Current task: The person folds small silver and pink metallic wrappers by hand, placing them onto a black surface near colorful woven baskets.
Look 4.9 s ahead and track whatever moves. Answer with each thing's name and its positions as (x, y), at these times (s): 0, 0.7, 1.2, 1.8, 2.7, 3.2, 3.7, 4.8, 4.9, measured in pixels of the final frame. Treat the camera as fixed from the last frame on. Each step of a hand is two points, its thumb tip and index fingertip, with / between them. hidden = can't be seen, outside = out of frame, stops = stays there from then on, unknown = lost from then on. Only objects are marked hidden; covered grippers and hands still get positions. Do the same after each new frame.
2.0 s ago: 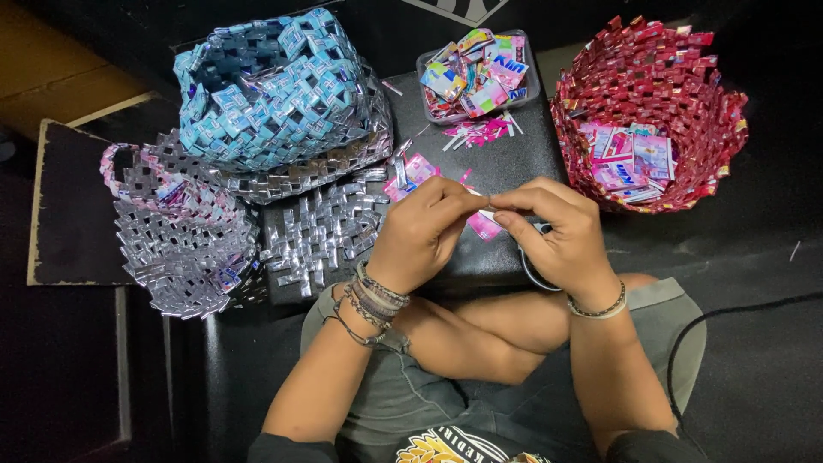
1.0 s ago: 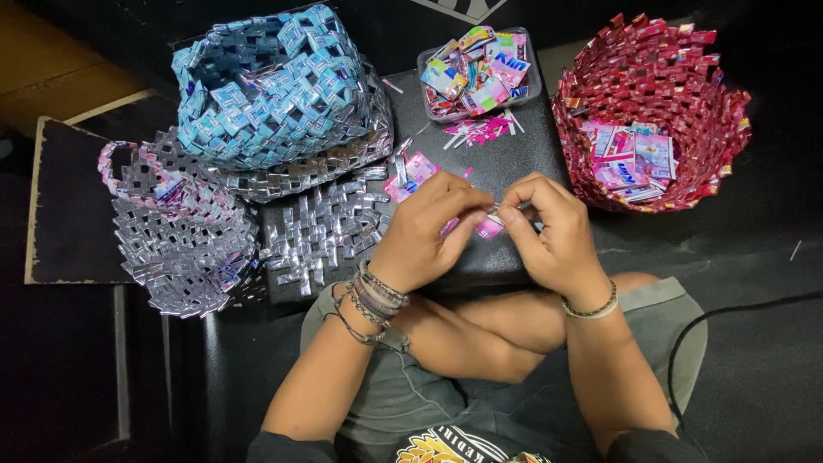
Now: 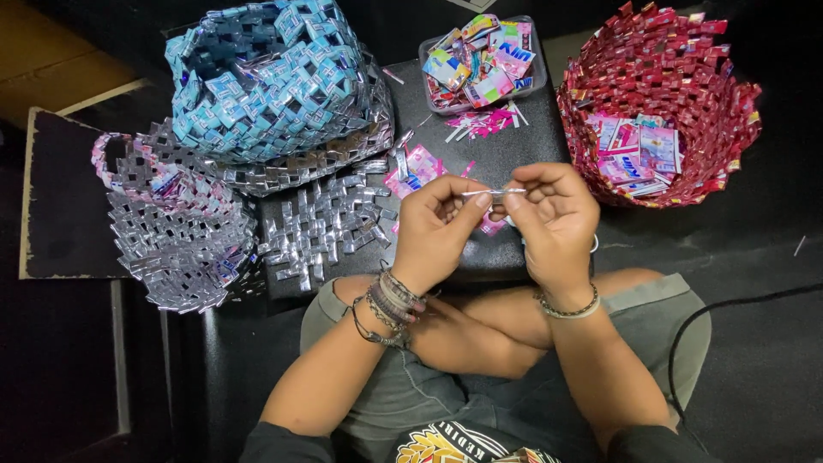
folded silver wrapper strip: (495, 193) (483, 170) (510, 174) (493, 192) (490, 197) (491, 199) (490, 196) (480, 197) (483, 197)
left hand: (487, 200)/(489, 192) (461, 183)/(466, 173) (506, 207)/(503, 182) (479, 197)/(484, 185) (478, 199)/(491, 192) (478, 203)/(487, 197) (475, 201)/(484, 191) stops
right hand: (510, 194)/(520, 180) (538, 175)/(527, 164) (518, 191)/(514, 165) (508, 194)/(505, 184) (495, 197)/(496, 198) (502, 196)/(496, 204) (505, 200)/(500, 190) (501, 202)/(502, 196) (504, 199)/(506, 189)

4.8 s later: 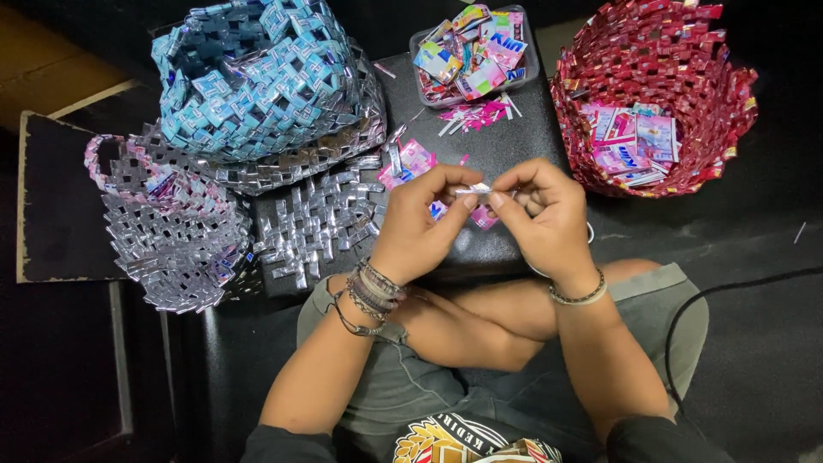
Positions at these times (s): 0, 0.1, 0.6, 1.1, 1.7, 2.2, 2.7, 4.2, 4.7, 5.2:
folded silver wrapper strip: (476, 189) (479, 189) (484, 192) (482, 183) (476, 186) (477, 189) (480, 162) (481, 182) (480, 186) (473, 181)
left hand: (470, 197)/(477, 181) (470, 197)/(478, 182) (472, 194)/(481, 185) (465, 191)/(473, 166) (473, 196)/(475, 183) (463, 198)/(468, 192) (473, 183)/(473, 169) (470, 184)/(478, 171) (470, 183)/(479, 173) (458, 179)/(463, 169)
right hand: (498, 194)/(498, 188) (500, 191)/(502, 181) (490, 198)/(492, 189) (510, 180)/(516, 166) (503, 184)/(511, 169) (509, 181)/(516, 170) (486, 190)/(489, 160) (496, 181)/(490, 183) (488, 184)/(491, 187) (495, 184)/(486, 180)

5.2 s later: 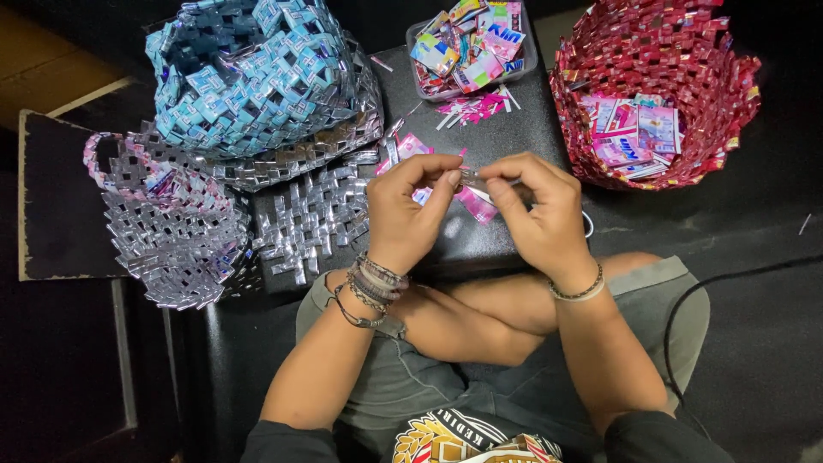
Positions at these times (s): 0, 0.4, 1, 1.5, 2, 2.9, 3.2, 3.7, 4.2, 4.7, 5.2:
folded silver wrapper strip: (468, 174) (469, 172) (476, 178) (488, 186) (479, 180) (475, 173) (481, 174) (482, 172) (480, 167) (483, 166) (488, 173)
left hand: (453, 172)/(458, 162) (457, 170)/(461, 161) (461, 174)/(475, 169) (473, 184)/(487, 180) (464, 180)/(468, 168) (475, 183)/(477, 182) (480, 188)/(473, 170) (472, 178)/(472, 182) (451, 162)/(468, 175) (464, 169)/(474, 151) (473, 177)/(473, 178)
right hand: (490, 177)/(482, 173) (476, 178)/(479, 174) (480, 186)/(486, 180) (492, 182)/(499, 194) (495, 182)/(503, 162) (499, 176)/(494, 164) (505, 173)/(503, 167) (488, 178)/(488, 177) (509, 163)/(498, 157) (515, 172)/(505, 160) (499, 172)/(512, 147)

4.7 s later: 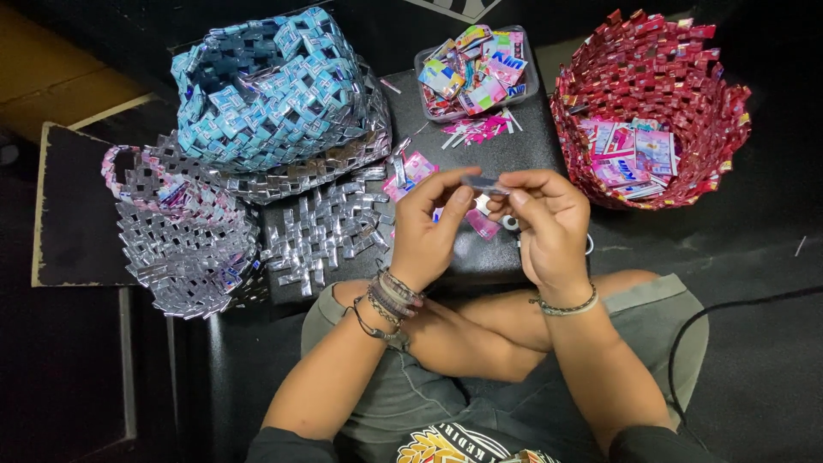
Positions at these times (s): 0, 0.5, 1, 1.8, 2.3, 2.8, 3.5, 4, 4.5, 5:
folded silver wrapper strip: (486, 185) (491, 192) (504, 179) (328, 33) hidden hidden hidden hidden hidden hidden
small pink wrapper with silver lining: (484, 224) (484, 224) (484, 224) (484, 224) (484, 224) (484, 224) (484, 224) (476, 210) (476, 219) (510, 171)
left hand: (469, 188)/(478, 171) (477, 195)/(477, 197) (434, 171)/(450, 177) (293, 140)/(299, 124) (295, 128)/(309, 121) (421, 95)/(423, 90) (437, 137)/(437, 127) (443, 144)/(446, 136) (447, 150)/(449, 140) (488, 162)/(494, 159)
right hand: (517, 192)/(507, 180) (501, 191)/(513, 168) (530, 178)/(540, 164) (361, 38)/(361, 25) (415, 154)/(401, 151) (480, 171)/(480, 163) (499, 213)/(507, 195) (479, 227)/(487, 196) (478, 222)/(489, 216) (500, 154)/(506, 163)

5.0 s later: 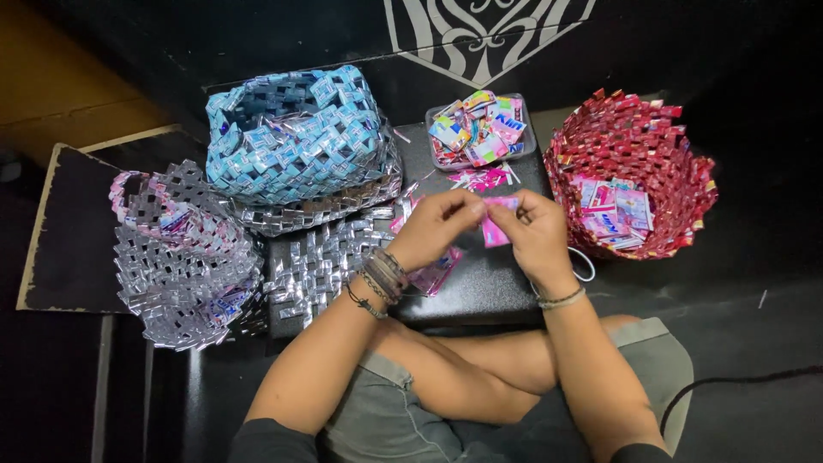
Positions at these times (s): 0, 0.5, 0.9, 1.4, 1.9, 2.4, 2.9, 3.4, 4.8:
left hand: (481, 212)/(486, 210) (488, 214)/(484, 217) (488, 213)/(499, 216) (492, 215)/(483, 220) (490, 216)/(487, 222) (492, 216)/(478, 225) (493, 221)/(488, 218) (486, 219)/(490, 209) (501, 216)/(506, 209)
right hand: (491, 206)/(496, 214) (495, 221)/(495, 239) (513, 211)/(497, 251) (498, 220)/(499, 235) (525, 210)/(509, 239) (501, 222)/(507, 225) (529, 208)/(509, 224) (523, 212)/(500, 229) (513, 217)/(514, 213)

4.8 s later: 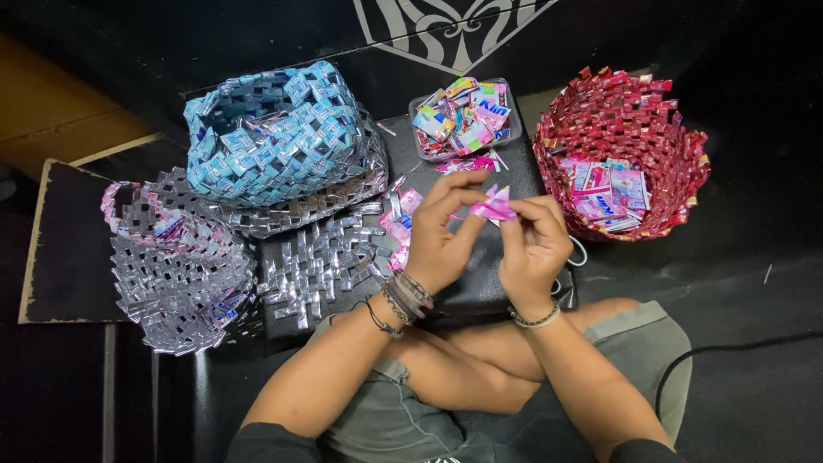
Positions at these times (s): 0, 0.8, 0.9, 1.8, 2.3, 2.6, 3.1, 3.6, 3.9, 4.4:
small pink wrapper with silver lining: (495, 206) (490, 241) (483, 237) (477, 245) (493, 199) (476, 204) (493, 202) (497, 203) (487, 203) (501, 207)
left hand: (487, 209)/(492, 202) (476, 229)/(478, 247) (469, 225)/(473, 242) (477, 219)/(478, 237) (488, 210)/(482, 211) (476, 202)/(476, 211) (494, 215)/(490, 221) (495, 218)/(492, 221) (479, 207)/(479, 213) (497, 215)/(495, 220)
right hand: (502, 208)/(503, 204) (509, 231)/(494, 239) (498, 231)/(487, 235) (484, 234)/(485, 205) (509, 206)/(516, 189) (486, 221)/(496, 189) (508, 209)/(528, 184) (520, 207)/(533, 180) (504, 217)/(515, 189) (519, 216)/(519, 189)

